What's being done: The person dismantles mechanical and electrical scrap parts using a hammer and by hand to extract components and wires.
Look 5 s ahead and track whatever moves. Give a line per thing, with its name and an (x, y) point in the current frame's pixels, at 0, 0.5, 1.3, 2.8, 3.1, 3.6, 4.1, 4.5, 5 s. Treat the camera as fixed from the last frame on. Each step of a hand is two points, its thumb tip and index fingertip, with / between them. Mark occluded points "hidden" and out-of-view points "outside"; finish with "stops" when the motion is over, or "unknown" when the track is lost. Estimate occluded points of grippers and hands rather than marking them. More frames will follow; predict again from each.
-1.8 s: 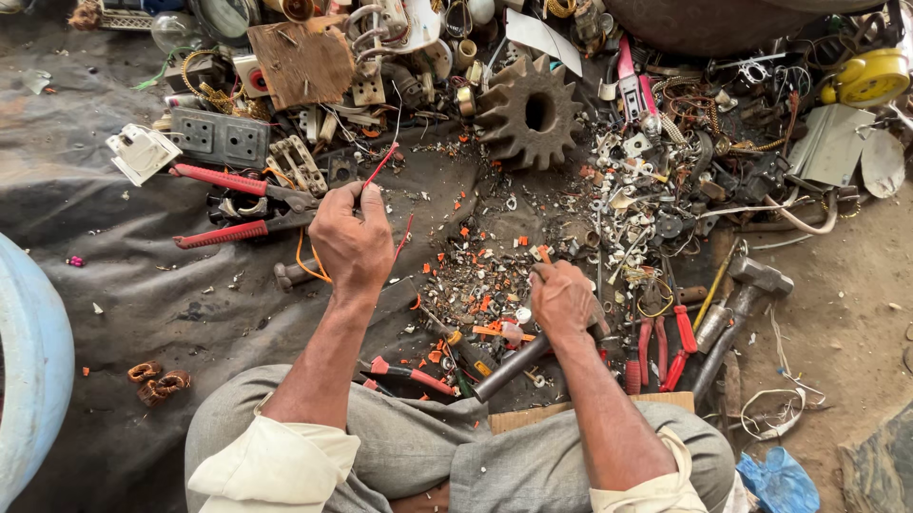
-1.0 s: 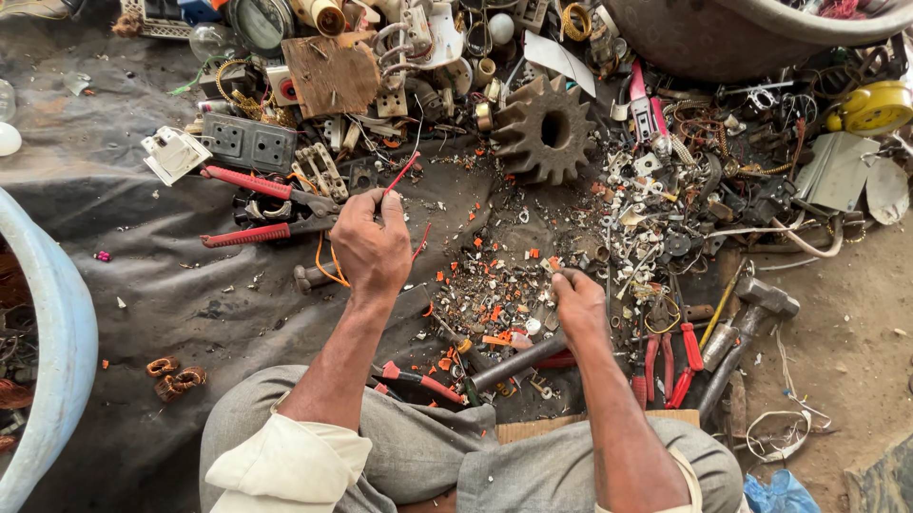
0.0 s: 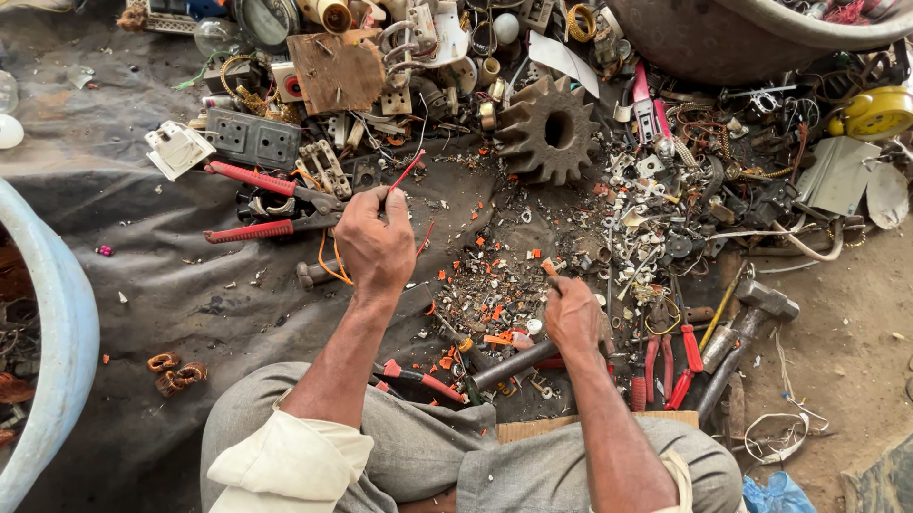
red wire with small connector: (399, 180) (401, 179) (405, 183) (404, 183) (403, 182) (407, 182) (439, 198) (444, 202) (468, 235)
left hand: (394, 190)/(391, 193) (397, 189)/(393, 193) (402, 193)/(400, 196) (398, 192)/(398, 196) (399, 190)/(397, 194) (405, 191)/(403, 195) (432, 208)/(438, 218) (435, 211)/(441, 224) (462, 240)/(466, 250)
right hand: (554, 289)/(552, 282) (543, 284)/(546, 283) (558, 273)/(551, 274) (543, 260)/(531, 250) (525, 289)/(520, 286) (523, 297)/(526, 293) (526, 289)/(522, 283) (522, 292)/(525, 290) (517, 258)/(513, 251)

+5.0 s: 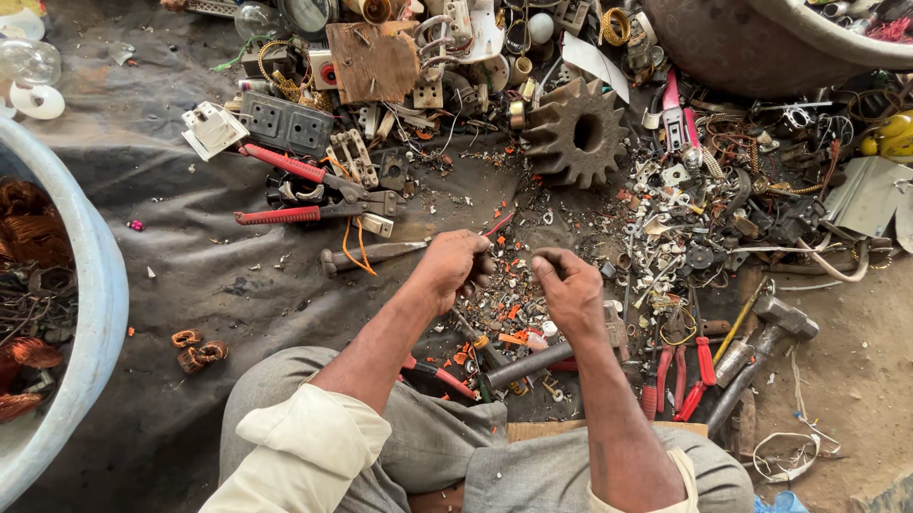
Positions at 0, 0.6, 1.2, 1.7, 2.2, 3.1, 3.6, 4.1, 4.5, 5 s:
red wire with small connector: (489, 235) (475, 216) stops
hammer with dark metal handle: (548, 358) (548, 358) (548, 358) (548, 358) (548, 358) (548, 358) (548, 358) (548, 358) (552, 406) (563, 389)
left hand: (483, 240)/(486, 250) (474, 222)/(479, 231) (475, 224)/(480, 232) (475, 223)/(481, 233) (478, 221)/(484, 231) (477, 223)/(481, 233) stops
right hand: (536, 261)/(532, 254) (514, 284)/(515, 281) (492, 297)/(493, 290) (512, 288)/(518, 275) (459, 387)/(471, 371) (464, 367)/(441, 346) (485, 320)/(478, 306) (558, 310)/(560, 301) (580, 378)/(569, 369) (539, 389)/(533, 384)

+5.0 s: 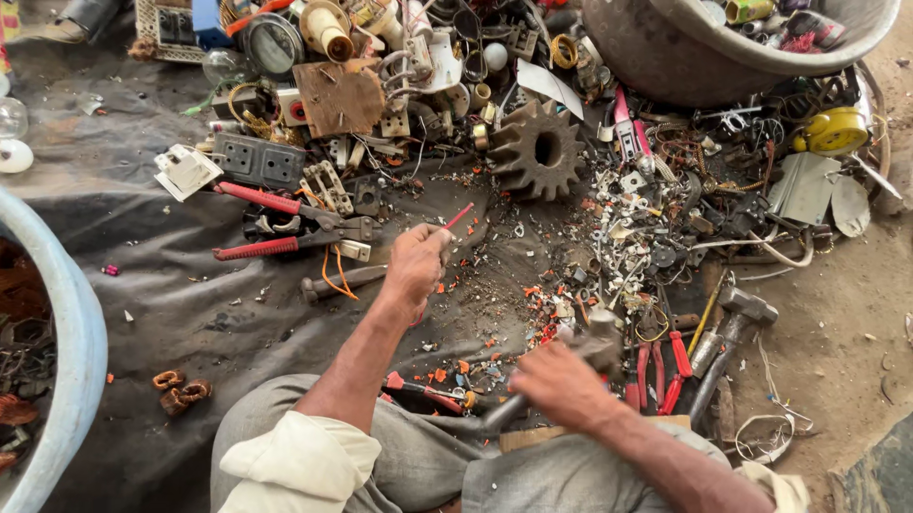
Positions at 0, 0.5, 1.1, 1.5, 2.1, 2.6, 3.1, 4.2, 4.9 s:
red wire with small connector: (448, 227) (445, 227) (444, 229) (445, 228) (441, 227) (443, 218) (439, 223) (431, 213) (439, 218)
hammer with dark metal handle: (546, 385) (440, 341) stops
large rusty metal gear: (539, 151) (539, 151) (539, 151) (539, 151) (539, 151) (534, 142) (534, 140) (527, 210) (513, 268)
left hand: (447, 234)/(451, 242) (443, 234)/(447, 243) (447, 234)/(451, 241) (445, 234)/(448, 243) (438, 234)/(443, 241) (441, 227)/(447, 235) (438, 222)/(447, 228) (431, 215)/(437, 225) (437, 225)/(442, 232)
right hand: (525, 389)/(519, 384) (487, 339)/(488, 306) (571, 338)/(560, 329) (574, 348)/(558, 338) (567, 255)/(561, 241) (515, 96)/(537, 91) (517, 260)/(516, 243) (516, 272)/(528, 228) (487, 311)/(514, 282)

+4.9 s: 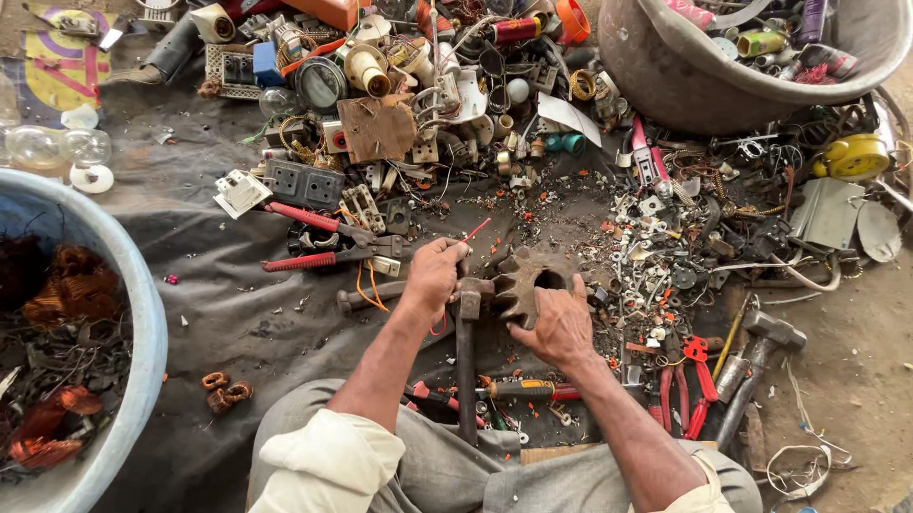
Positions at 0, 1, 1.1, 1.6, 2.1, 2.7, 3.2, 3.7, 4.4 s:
red wire with small connector: (466, 239) (518, 296) (500, 277) (486, 262) stops
large rusty metal gear: (536, 286) (537, 315) stops
left hand: (464, 245)/(469, 252) (516, 299)/(517, 307) (497, 281)/(501, 293) (477, 264)/(485, 277) stops
right hand: (511, 327)/(538, 300) (534, 316)/(531, 308) (572, 292)/(566, 289) (606, 269)/(603, 263) (602, 266)/(598, 264) (609, 265)/(605, 253) stops

